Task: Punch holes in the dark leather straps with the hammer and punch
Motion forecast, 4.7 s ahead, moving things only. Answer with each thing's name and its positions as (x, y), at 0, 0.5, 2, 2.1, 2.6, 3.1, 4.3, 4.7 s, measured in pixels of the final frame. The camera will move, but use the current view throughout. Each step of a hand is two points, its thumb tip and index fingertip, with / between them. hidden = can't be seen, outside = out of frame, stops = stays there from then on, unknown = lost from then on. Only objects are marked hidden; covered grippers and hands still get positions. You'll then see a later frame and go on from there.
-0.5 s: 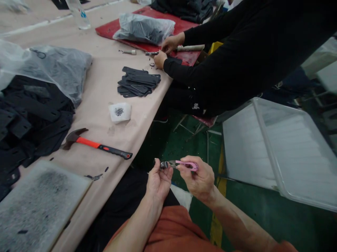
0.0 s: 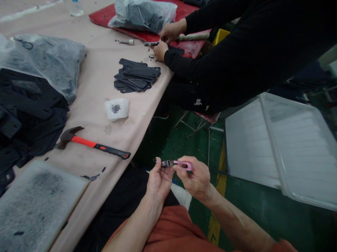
metal hole punch: (165, 163) (164, 164) (163, 152) (166, 147) (162, 154) (157, 168) outside outside
pink thread snips: (182, 165) (181, 169) (188, 155) (191, 153) (179, 159) (164, 178) (81, 181) (115, 181)
left hand: (160, 158)/(162, 162) (162, 159)/(165, 163) (154, 155)/(166, 156) (154, 155)/(166, 155) (154, 154)/(159, 153) (156, 158)/(160, 162) outside outside/(11, 243)
right hand: (177, 166)/(178, 163) (175, 170)/(175, 167) (180, 154)/(182, 162) (183, 151)/(184, 158) (173, 162)/(171, 161) (154, 175)/(157, 175) (83, 191)/(73, 181) (114, 186)/(116, 187)

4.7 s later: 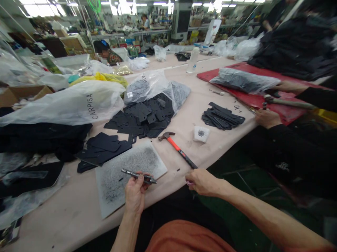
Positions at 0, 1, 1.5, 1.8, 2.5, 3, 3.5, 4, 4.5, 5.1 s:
metal hole punch: (138, 176) (182, 156) (245, 109) (219, 116) (211, 122) (211, 123) (216, 120) (219, 123) (226, 146) (251, 167)
pink thread snips: (189, 183) (182, 138) stops
left hand: (144, 175)/(140, 174) (178, 166)/(178, 151) (161, 159)/(157, 150) (160, 159)/(158, 151) (163, 161)/(161, 153) (160, 160)/(157, 153) (160, 160)/(157, 153) (160, 160)/(157, 153) (205, 148)/(206, 141) (227, 183)/(228, 187)
right hand: (190, 186)/(192, 187) (179, 158)/(178, 160) (231, 108)/(226, 111) (213, 114)/(210, 117) (206, 119)/(204, 122) (209, 120)/(206, 124) (208, 121)/(205, 124) (214, 120)/(208, 125) (229, 138)/(226, 142) (253, 160)/(253, 162)

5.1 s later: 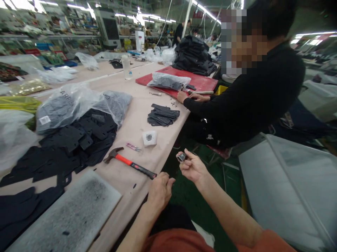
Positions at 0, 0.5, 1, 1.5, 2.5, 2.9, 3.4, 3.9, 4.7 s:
metal hole punch: (182, 157) (126, 203) outside outside outside outside outside outside outside
left hand: (171, 180)/(173, 182) (118, 204)/(129, 195) outside/(59, 251) outside outside outside outside outside outside
right hand: (182, 150)/(181, 152) (122, 202)/(128, 199) (78, 249)/(42, 245) outside outside outside outside outside/(4, 215) (15, 230)/(20, 212)

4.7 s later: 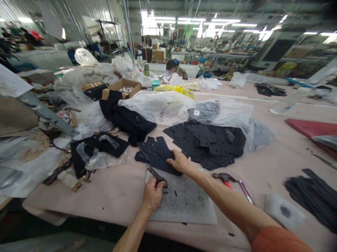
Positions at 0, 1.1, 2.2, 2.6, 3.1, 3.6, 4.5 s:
metal hole punch: (157, 176) (156, 176) (156, 176) (163, 174) (177, 174) (179, 178) (185, 179)
claw hammer with orange and black handle: (229, 185) (229, 185) (229, 185) (229, 185) (229, 185) (229, 185) (250, 212)
dark leather strap: (165, 150) (169, 154) (187, 189) (185, 207) (186, 206) (185, 206) (186, 208)
left hand: (162, 182)/(163, 181) (163, 182)/(163, 180) (164, 183)/(163, 182) (172, 182)/(170, 180) (185, 182)/(186, 180) (187, 183)/(188, 183) (186, 184)/(188, 182)
right hand: (168, 161)/(170, 153) (178, 164)/(178, 167) (195, 195)/(193, 184) (192, 217)/(193, 200) (194, 216)/(193, 197) (193, 213)/(193, 195) (236, 209)/(238, 202)

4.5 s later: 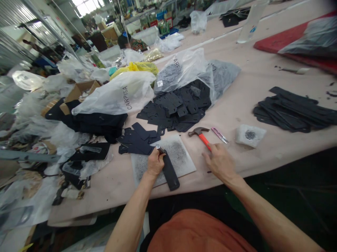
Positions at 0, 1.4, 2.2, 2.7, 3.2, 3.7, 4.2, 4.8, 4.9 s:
metal hole punch: (160, 150) (160, 152) (158, 149) (141, 147) (141, 149) (154, 154) (155, 158) stops
dark leather strap: (170, 170) (170, 170) (169, 171) (167, 164) (162, 149) stops
left hand: (162, 154)/(163, 151) (162, 155)/(163, 153) (161, 154)/(163, 153) (147, 149)/(147, 149) (148, 152)/(149, 151) (160, 157)/(162, 155) (162, 160)/(164, 157) stops

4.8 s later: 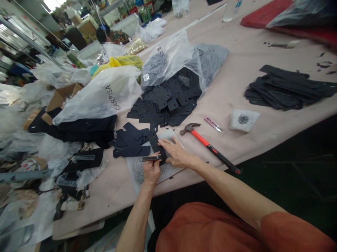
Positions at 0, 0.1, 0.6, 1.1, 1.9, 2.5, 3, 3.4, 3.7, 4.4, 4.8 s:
metal hole punch: (152, 159) (153, 159) (149, 157) (154, 158) (156, 155) (159, 153) (158, 154) (157, 154) (157, 153) (143, 158) (142, 159)
claw hammer with orange and black handle: (209, 145) (209, 145) (209, 145) (209, 145) (207, 147) (214, 124) (201, 147) (209, 142) (213, 147) stops
left hand: (159, 159)/(161, 156) (159, 158)/(161, 155) (158, 158)/(160, 155) (160, 159)/(162, 155) (159, 159)/(161, 154) (160, 159)/(161, 159) (160, 159)/(161, 159) (160, 160)/(161, 158) (160, 159)/(161, 156) (151, 159)/(153, 156) (149, 161)/(151, 158)
right hand: (167, 159)/(158, 142) (167, 159)/(158, 142) (168, 160)/(158, 143) (168, 160)/(158, 143) (204, 149)/(202, 144) (197, 150)/(199, 151) (195, 174)/(194, 168) (206, 145)/(210, 151) (179, 156)/(174, 147) (166, 157)/(162, 148) (152, 142)/(151, 132)

